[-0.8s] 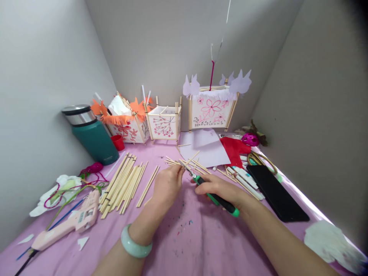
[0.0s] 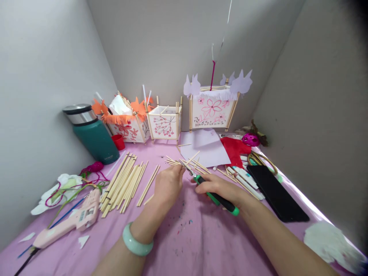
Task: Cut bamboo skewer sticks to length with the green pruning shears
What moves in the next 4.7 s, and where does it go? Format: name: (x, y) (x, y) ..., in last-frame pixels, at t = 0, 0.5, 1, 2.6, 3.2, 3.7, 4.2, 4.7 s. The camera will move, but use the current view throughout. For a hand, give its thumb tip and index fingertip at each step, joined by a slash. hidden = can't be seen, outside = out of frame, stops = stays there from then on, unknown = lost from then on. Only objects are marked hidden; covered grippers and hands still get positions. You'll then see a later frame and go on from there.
left hand: (183, 170)/(184, 174) (184, 169)/(186, 176) (184, 169)/(184, 173) (185, 169)/(187, 175) (185, 171)/(188, 178) (183, 171)/(185, 176) (186, 171)/(188, 178) (184, 171)/(184, 182)

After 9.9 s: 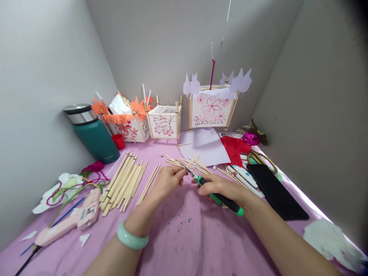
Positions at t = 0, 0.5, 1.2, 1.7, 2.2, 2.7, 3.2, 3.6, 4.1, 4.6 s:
left hand: (187, 170)/(186, 180) (186, 170)/(186, 173) (186, 171)/(189, 178) (184, 171)/(185, 179) (186, 169)/(188, 178) (186, 171)/(185, 183) (186, 170)/(186, 178) (187, 171)/(183, 184) stops

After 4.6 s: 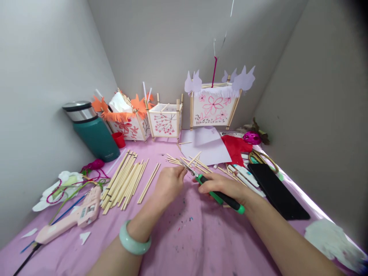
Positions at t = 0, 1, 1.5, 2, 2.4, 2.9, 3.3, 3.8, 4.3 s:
green and black pruning shears: (209, 186) (208, 184) (203, 188) stops
bamboo skewer: (185, 168) (173, 161) (176, 165) (181, 169) (180, 170) (178, 168) (175, 165) (178, 164) (179, 166)
left hand: (186, 170)/(184, 182) (177, 159)/(180, 164) (182, 164)/(185, 165) (187, 168)/(190, 169) (186, 168)/(189, 171) (183, 167)/(185, 169) (181, 162)/(183, 168) (183, 163)/(186, 167) (185, 164)/(187, 169)
right hand: (199, 190)/(204, 189) (196, 186)/(200, 181) (191, 182)/(198, 171) (209, 165)/(209, 155) (208, 166)/(206, 157) (203, 168)/(209, 171) (200, 174)/(202, 180) (209, 165)/(208, 169) (205, 169)/(202, 168)

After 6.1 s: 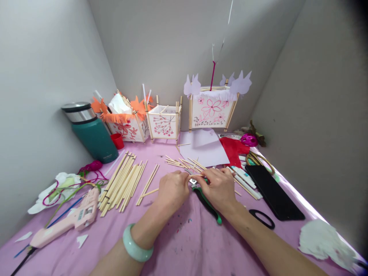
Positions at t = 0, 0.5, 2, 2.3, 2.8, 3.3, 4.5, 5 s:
green and black pruning shears: (202, 194) (202, 194) (204, 172) (203, 174) (197, 179) (197, 179) (192, 190) (195, 197)
bamboo skewer: (179, 179) (172, 182) (176, 168) (177, 167) (170, 170) (171, 170) hidden hidden
bamboo skewer: hidden hidden (228, 185) (228, 185) (228, 185) (228, 185) (228, 185) (215, 174)
left hand: (188, 176)/(188, 183) (187, 169)/(191, 171) (185, 164)/(189, 169) (184, 163)/(187, 163) (180, 164)/(184, 165) (180, 164)/(183, 169) (163, 164)/(163, 166) (162, 167)/(161, 168)
right hand: (195, 174)/(201, 179) (208, 165)/(210, 158) (202, 176)/(199, 170) (198, 183)/(194, 168) (201, 191)/(191, 167) (201, 191)/(191, 170) (189, 198)/(190, 183) (217, 172)/(216, 174)

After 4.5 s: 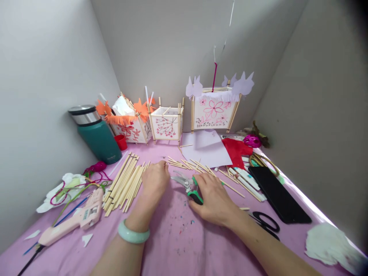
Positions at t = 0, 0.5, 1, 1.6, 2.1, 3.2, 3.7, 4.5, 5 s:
green and black pruning shears: (194, 192) (197, 199) stops
bamboo skewer: (230, 187) (217, 175) (217, 172) (219, 155) (209, 156) (181, 168) (177, 171) (191, 170) (166, 160)
left hand: (165, 165)/(165, 167) (164, 169)/(163, 169) (165, 175)/(167, 174) (160, 178)/(162, 175) (171, 160)/(171, 164) (184, 163)/(186, 164) (181, 160)/(180, 164) (184, 165)/(188, 162) (166, 152)/(169, 154)
right hand: (192, 199)/(193, 184) (220, 173)/(219, 176) (223, 175)/(222, 176) (213, 163)/(210, 163) (201, 173)/(199, 176) (187, 201)/(190, 184) (191, 195)/(191, 185) (205, 182)/(212, 195) (201, 224)/(194, 186)

